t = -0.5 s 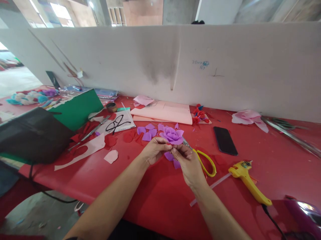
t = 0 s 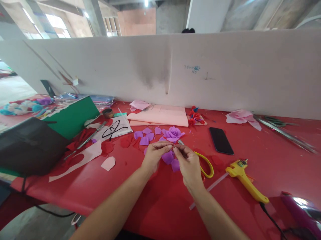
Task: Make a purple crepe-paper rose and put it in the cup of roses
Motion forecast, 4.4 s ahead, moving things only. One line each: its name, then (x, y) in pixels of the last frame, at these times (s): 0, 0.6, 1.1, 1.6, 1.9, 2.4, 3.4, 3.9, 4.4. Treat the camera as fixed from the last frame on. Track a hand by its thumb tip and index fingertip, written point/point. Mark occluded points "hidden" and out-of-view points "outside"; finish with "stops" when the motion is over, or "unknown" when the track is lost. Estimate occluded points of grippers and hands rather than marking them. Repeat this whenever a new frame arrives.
purple crepe-paper rose: (173, 135) (171, 137) (173, 140) (181, 136) (179, 135) (180, 134) (176, 135) (173, 132) (166, 130)
left hand: (172, 147)/(173, 145) (173, 148)/(174, 148) (172, 151)/(175, 151) (160, 141)/(161, 143) (154, 136)/(151, 146) (156, 134)/(159, 138) (164, 145)/(164, 138) (174, 151)/(174, 152) (166, 143)/(168, 143)
right hand: (174, 148)/(173, 147) (172, 151)/(170, 150) (171, 151)/(169, 148) (176, 147)/(176, 148) (176, 148)/(175, 148) (176, 148)/(176, 147) (176, 148)/(175, 147) (177, 147)/(175, 147) (197, 140)/(196, 150)

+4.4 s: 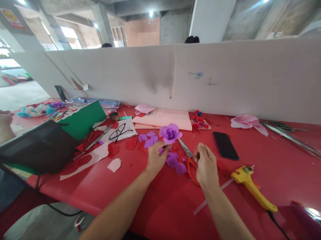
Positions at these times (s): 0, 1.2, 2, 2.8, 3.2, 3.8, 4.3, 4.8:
purple crepe-paper rose: (171, 133) (170, 134) (146, 120) (162, 125) (159, 128) (161, 131) (158, 129) (158, 129)
left hand: (170, 147)/(172, 146) (173, 149)/(174, 148) (155, 135)/(152, 136) (163, 142)/(163, 142) (170, 145)/(169, 142) (174, 148)/(172, 150) (173, 147)/(170, 147) (171, 146)/(170, 146)
right hand: (201, 144)/(200, 154) (188, 148)/(189, 149) (193, 148)/(191, 147) (185, 150)/(182, 149) (181, 150)/(183, 149) (175, 152)/(175, 152) (174, 153)/(175, 152) (177, 151)/(176, 152)

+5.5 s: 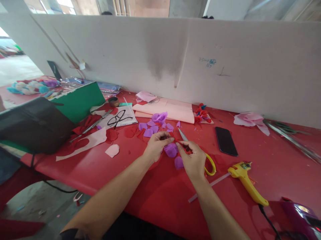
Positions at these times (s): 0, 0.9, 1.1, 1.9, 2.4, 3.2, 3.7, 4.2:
purple crepe-paper rose: (160, 118) (152, 119) (147, 118) (141, 116) (145, 117) (142, 118) (144, 119) (144, 121)
scissors with red and yellow handles: (190, 146) (191, 150) (193, 149) (184, 154) stops
left hand: (175, 139)/(171, 137) (170, 133)/(168, 134) (167, 131)/(165, 132) (162, 128)/(160, 128) (166, 131)/(165, 132) (166, 130)/(164, 132) (168, 131)/(163, 134) (169, 132)/(161, 136)
right hand: (179, 144)/(178, 144) (198, 164)/(197, 153) (201, 158)/(203, 146) (184, 164)/(184, 149) (184, 160)/(182, 151) (184, 158)/(183, 154) stops

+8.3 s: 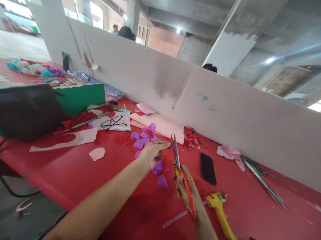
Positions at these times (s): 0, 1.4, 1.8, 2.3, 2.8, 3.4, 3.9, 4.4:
purple crepe-paper rose: (150, 130) (153, 132) (175, 146) (167, 141) (164, 138) (148, 121) stops
scissors with red and yellow handles: (180, 171) (185, 170) (192, 168) (199, 169) (197, 169) (180, 173) stops
thin red strip: (170, 143) (165, 156) (173, 174) (181, 162) (180, 160) (164, 139) (162, 138) (161, 138)
left hand: (172, 144)/(167, 144) (172, 149)/(167, 149) (180, 173)/(177, 173) (183, 165)/(178, 165) (183, 162)/(177, 161) (165, 145)/(162, 144) stops
right hand: (178, 174)/(174, 165) (184, 169)/(182, 162) (183, 171)/(186, 161) (189, 168)/(195, 162) (188, 169)/(194, 163) (175, 181)/(178, 167) (176, 181)/(176, 169) (176, 181)/(176, 170)

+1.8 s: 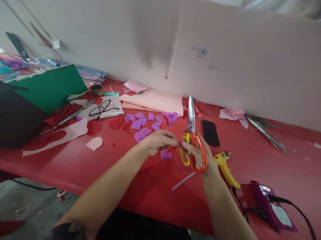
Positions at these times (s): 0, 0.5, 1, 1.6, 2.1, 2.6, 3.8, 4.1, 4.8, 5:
purple crepe-paper rose: (171, 118) (161, 115) (157, 112) (132, 96) (130, 96) (130, 95) (132, 94) (136, 96) (137, 98) (139, 98)
scissors with red and yellow handles: (193, 137) (201, 136) (199, 136) (181, 144) (181, 145) (181, 146) (183, 149) (182, 148) (181, 145) (184, 141)
thin red strip: (174, 147) (180, 134) (179, 131) (157, 113) (154, 113) (153, 113) (152, 112) (154, 114) (158, 116) (159, 116)
left hand: (180, 145)/(177, 145) (182, 136)/(177, 137) (182, 133)/(176, 133) (159, 119)/(156, 120) (157, 120)/(155, 119) (158, 119)/(154, 118) (155, 119)/(153, 119) (158, 122)/(156, 121) (161, 122)/(157, 122) (162, 123)/(160, 123)
right hand: (183, 142)/(186, 131) (190, 138)/(196, 131) (189, 138)/(195, 132) (177, 152)/(179, 139) (178, 152)/(177, 141) (178, 152)/(177, 143) (178, 155)/(177, 141) (179, 155)/(177, 141) (176, 153)/(174, 141) (178, 147)/(180, 137)

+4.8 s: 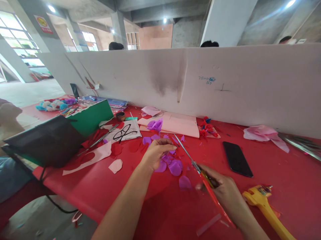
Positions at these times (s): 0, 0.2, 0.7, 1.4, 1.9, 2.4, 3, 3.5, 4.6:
purple crepe-paper rose: (155, 125) (157, 125) (163, 133) (167, 144) (170, 145) (171, 146) (169, 145) (159, 138) (167, 142)
scissors with red and yellow handles: (201, 173) (204, 169) (198, 167) stops
thin red strip: (174, 141) (175, 142) (175, 152) (174, 165) (175, 170) (176, 175) (183, 168) stops
left hand: (178, 148)/(174, 147) (179, 149)/(176, 148) (178, 157)/(177, 158) (174, 168)/(175, 170) (172, 174)/(172, 177) (171, 175)/(173, 177) (167, 177)/(169, 177) (169, 163)/(167, 163) (179, 171)/(178, 170)
right hand: (197, 183)/(193, 167) (198, 174)/(199, 163) (198, 169)/(196, 166) (178, 172)/(178, 172) (177, 169)/(176, 167) (178, 167)/(179, 168) (184, 163)/(185, 163) (185, 162)/(186, 161) (187, 165)/(187, 160)

